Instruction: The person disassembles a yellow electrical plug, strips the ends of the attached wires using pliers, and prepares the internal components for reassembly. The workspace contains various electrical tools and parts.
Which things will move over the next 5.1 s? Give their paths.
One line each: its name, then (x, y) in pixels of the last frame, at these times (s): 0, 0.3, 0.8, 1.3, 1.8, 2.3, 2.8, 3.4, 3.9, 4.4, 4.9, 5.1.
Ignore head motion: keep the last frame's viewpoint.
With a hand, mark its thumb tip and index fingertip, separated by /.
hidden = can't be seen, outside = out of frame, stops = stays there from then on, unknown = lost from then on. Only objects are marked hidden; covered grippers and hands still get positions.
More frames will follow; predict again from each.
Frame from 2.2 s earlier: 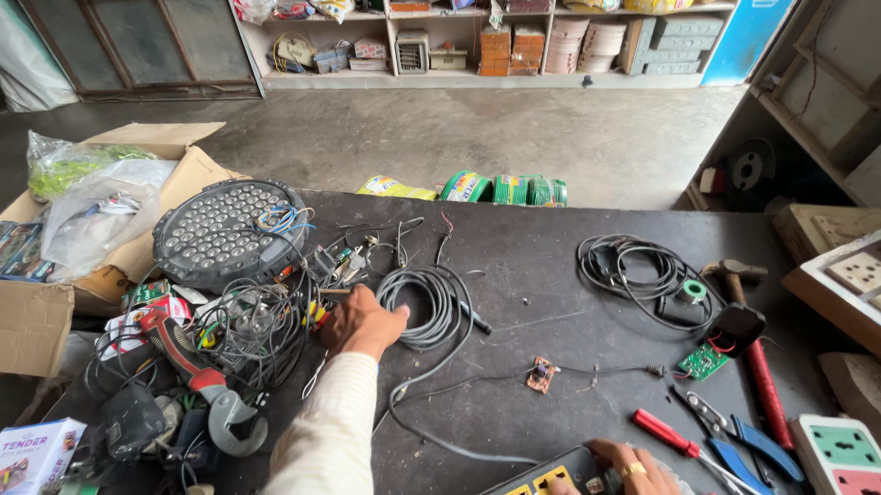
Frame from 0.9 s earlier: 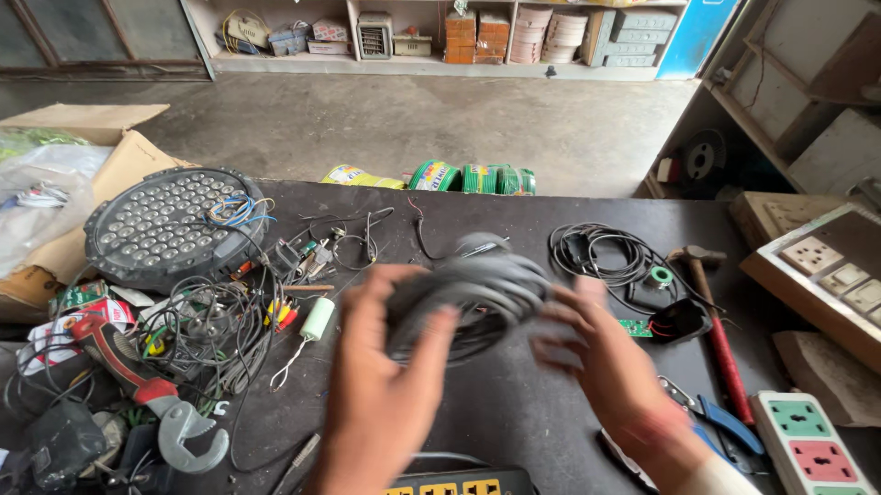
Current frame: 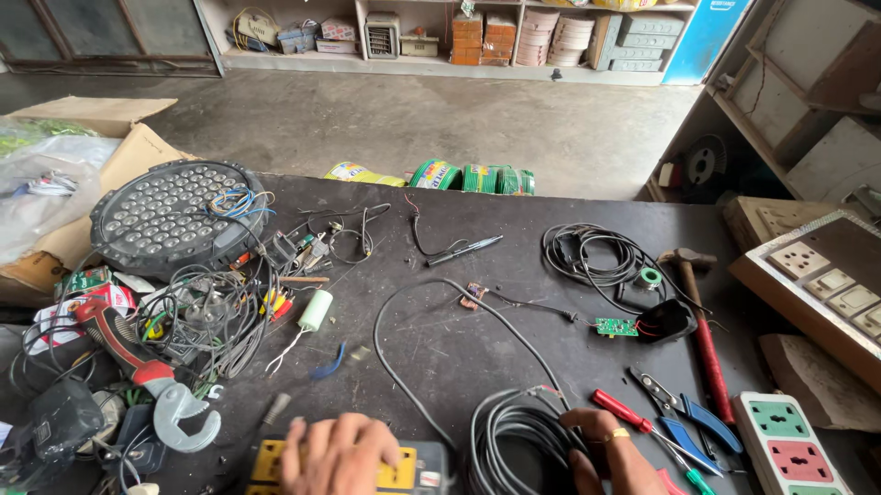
coiled grey cable: (526, 443) (522, 446) (530, 445) (543, 438) (549, 444) (533, 444) (509, 442) (536, 455) (516, 447) (511, 455) (516, 442) (516, 442)
black power strip with yellow sockets: (344, 470) (329, 442) stops
yellow plug shell: hidden hidden hidden hidden hidden hidden hidden hidden hidden hidden (606, 423) (682, 427)
left hand: (400, 472)/(386, 448) (478, 428)/(464, 381) (515, 420)/(504, 400) (541, 411)/(527, 392) (544, 403)/(544, 396) (536, 406)/(540, 415) (510, 411)/(510, 407) (522, 412)/(505, 401) (508, 407)/(492, 395) (493, 458)/(491, 419) (520, 436)/(496, 356) (569, 477)/(532, 380)
right hand: (574, 455)/(569, 416) (560, 460)/(557, 422) (560, 431)/(565, 394) (583, 418)/(574, 405) (573, 423)/(562, 414) (550, 442)/(547, 441) (538, 410)/(536, 408) outside outside (772, 440)/(762, 414) (644, 419)/(622, 397) (693, 387)/(665, 406)

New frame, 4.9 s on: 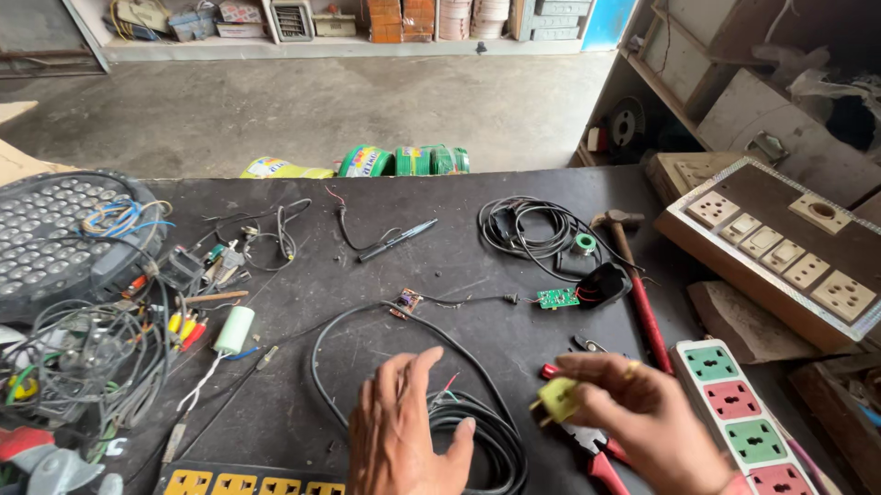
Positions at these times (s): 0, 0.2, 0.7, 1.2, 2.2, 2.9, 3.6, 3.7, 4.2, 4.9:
coiled grey cable: (468, 443) (468, 443) (442, 442) (416, 448) stops
yellow plug shell: (557, 399) (630, 389) (654, 414) (529, 409) (526, 418) (526, 423) stops
red-handled screwdriver: (564, 377) (564, 377) (606, 352) (611, 352) (583, 378) (557, 388) (543, 401) (541, 404) (541, 390) (537, 391)
red-handled pliers: (595, 443) (595, 443) (619, 413) stops
left hand: (471, 431)/(438, 348) (525, 466)/(478, 368) (490, 465)/(471, 434) (536, 450)/(511, 385) (531, 452)/(511, 403) stops
right hand: (593, 389)/(571, 370) (637, 348)/(612, 370) (596, 418)/(631, 411) (548, 389)/(521, 385) (583, 396)/(595, 346) (552, 398)/(563, 347) (533, 416)/(537, 368) (541, 410)/(540, 364) (568, 401)/(545, 361) (563, 406)/(538, 376)

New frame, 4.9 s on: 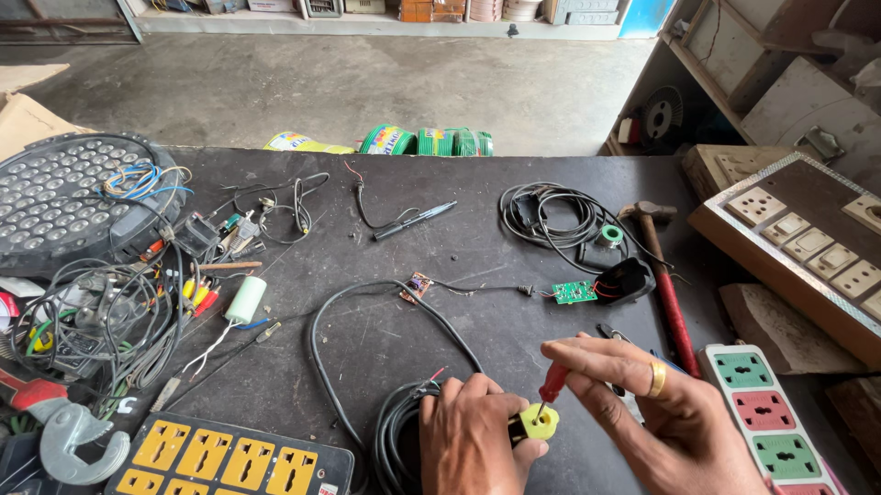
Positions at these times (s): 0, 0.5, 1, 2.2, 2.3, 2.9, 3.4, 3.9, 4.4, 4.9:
yellow plug shell: (540, 421) (540, 421) (538, 419) (537, 418) (540, 420) (538, 407) (531, 395) (535, 410) (540, 422) (546, 415)
red-handled screwdriver: (552, 385) (553, 389) (559, 385) (553, 385) (562, 380) (544, 385) (539, 388) stops
left hand: (540, 454)/(525, 404) (541, 453)/(525, 404) (539, 453)/(522, 404) (541, 453)/(523, 403) (540, 453)/(524, 403) (536, 438)/(521, 388) (535, 415)/(520, 371) (528, 406)/(539, 395) (528, 408)/(543, 403) (525, 409)/(540, 403)
right hand: (578, 403)/(554, 370) (571, 405)/(549, 373) (577, 392)/(562, 368) (570, 392)/(549, 360) (601, 368)/(581, 339) (565, 412)/(548, 373) (555, 411)/(528, 388) (544, 436)/(523, 396) (554, 440)/(531, 403) (564, 424)/(542, 399)

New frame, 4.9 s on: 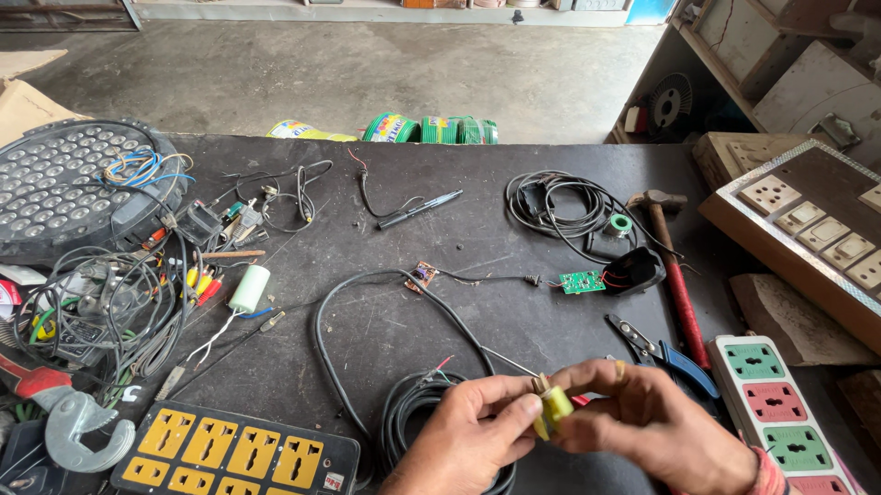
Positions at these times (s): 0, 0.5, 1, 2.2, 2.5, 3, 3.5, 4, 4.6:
yellow plug shell: (557, 406) (568, 401) (560, 416) (567, 433) (566, 437) stops
yellow plug shell: (541, 419) (538, 410) (524, 413) hidden hidden (535, 415) stops
white plug insert with metal pins: (542, 384) (556, 392) (547, 406) (552, 425) (553, 429) (544, 396) (550, 370) stops
left hand: (535, 399)/(549, 393) (521, 401)/(531, 392) (540, 399)/(528, 386) (546, 410)/(540, 409) (551, 415)/(544, 417) (530, 381)/(544, 384) (537, 370)/(539, 365) stops
right hand: (576, 415)/(553, 390) (581, 389)/(562, 382) (570, 403)/(550, 396) (567, 432)/(548, 406) (567, 435)/(553, 421) (571, 429)/(568, 405) (566, 388)/(552, 378) (570, 387)/(549, 372) (564, 394)/(550, 381)

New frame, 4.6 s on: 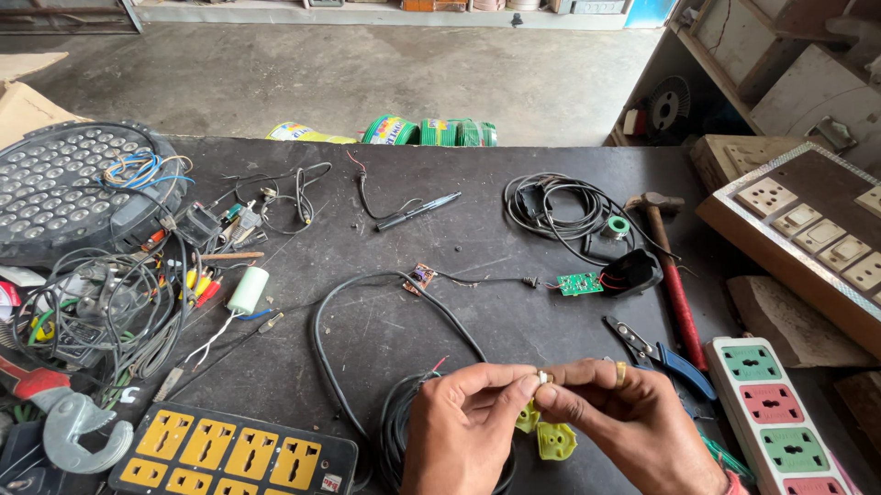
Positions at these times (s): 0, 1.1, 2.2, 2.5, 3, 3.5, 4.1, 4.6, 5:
coiled grey cable: (432, 435) (432, 435) (432, 435) (432, 435) (432, 435) (432, 435) (437, 435) (400, 437) (417, 434)
white plug insert with metal pins: (542, 378) (525, 395) (519, 391) (520, 392) (521, 389) (522, 388) (523, 391) (545, 365) (561, 345)
left hand: (531, 379)/(532, 371) (515, 374)/(526, 392) (507, 383)/(522, 384) (507, 383)/(524, 385) (507, 383)/(522, 382) (507, 377)/(524, 375) (425, 382)/(413, 375) (476, 342)/(499, 357) (489, 384)/(503, 400)
right hand: (555, 399)/(541, 386) (553, 405)/(542, 382) (546, 396)/(539, 379) (547, 396)/(537, 385) (548, 395)/(539, 383) (545, 402)/(529, 371) (528, 413)/(525, 398) (459, 454)/(471, 441) (574, 359)/(570, 337)

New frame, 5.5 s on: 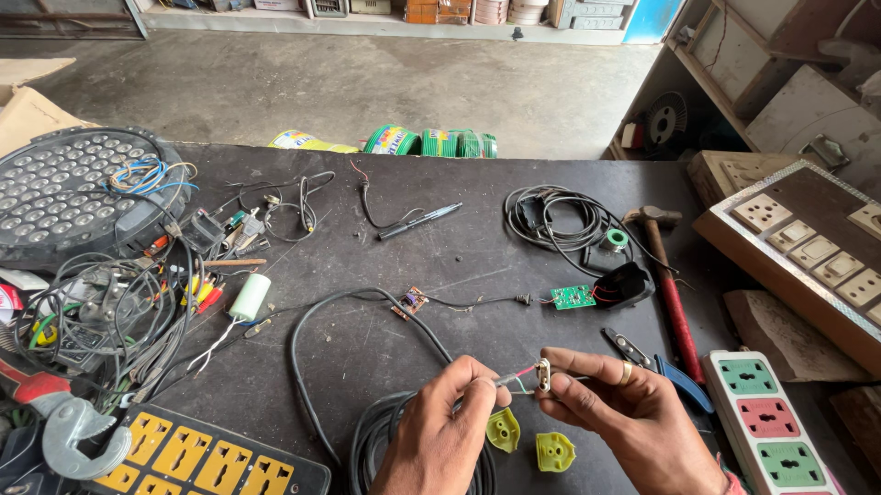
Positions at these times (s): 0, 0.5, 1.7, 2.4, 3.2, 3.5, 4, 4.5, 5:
yellow plug shell: (555, 451) (555, 451) (555, 451) (555, 451) (555, 451) (555, 451) (523, 404) stops
white plug insert with metal pins: (544, 374) (545, 373) (534, 380) (545, 383) (556, 386) (548, 348) stops
left hand: (483, 378)/(492, 404) (480, 378)/(489, 405) (483, 379)/(488, 408) (476, 414)/(479, 394) (462, 368)/(478, 395) (465, 371)/(481, 399) (477, 386)/(488, 419) (479, 435)/(480, 416) (474, 431)/(474, 418)
right hand: (566, 378)/(549, 358) (569, 378)/(554, 360) (561, 385)/(543, 364) (566, 392)/(554, 375) (573, 380)/(559, 368) (540, 462)/(525, 400) (533, 440)/(524, 378) (521, 444)/(510, 376) (526, 442)/(515, 377)

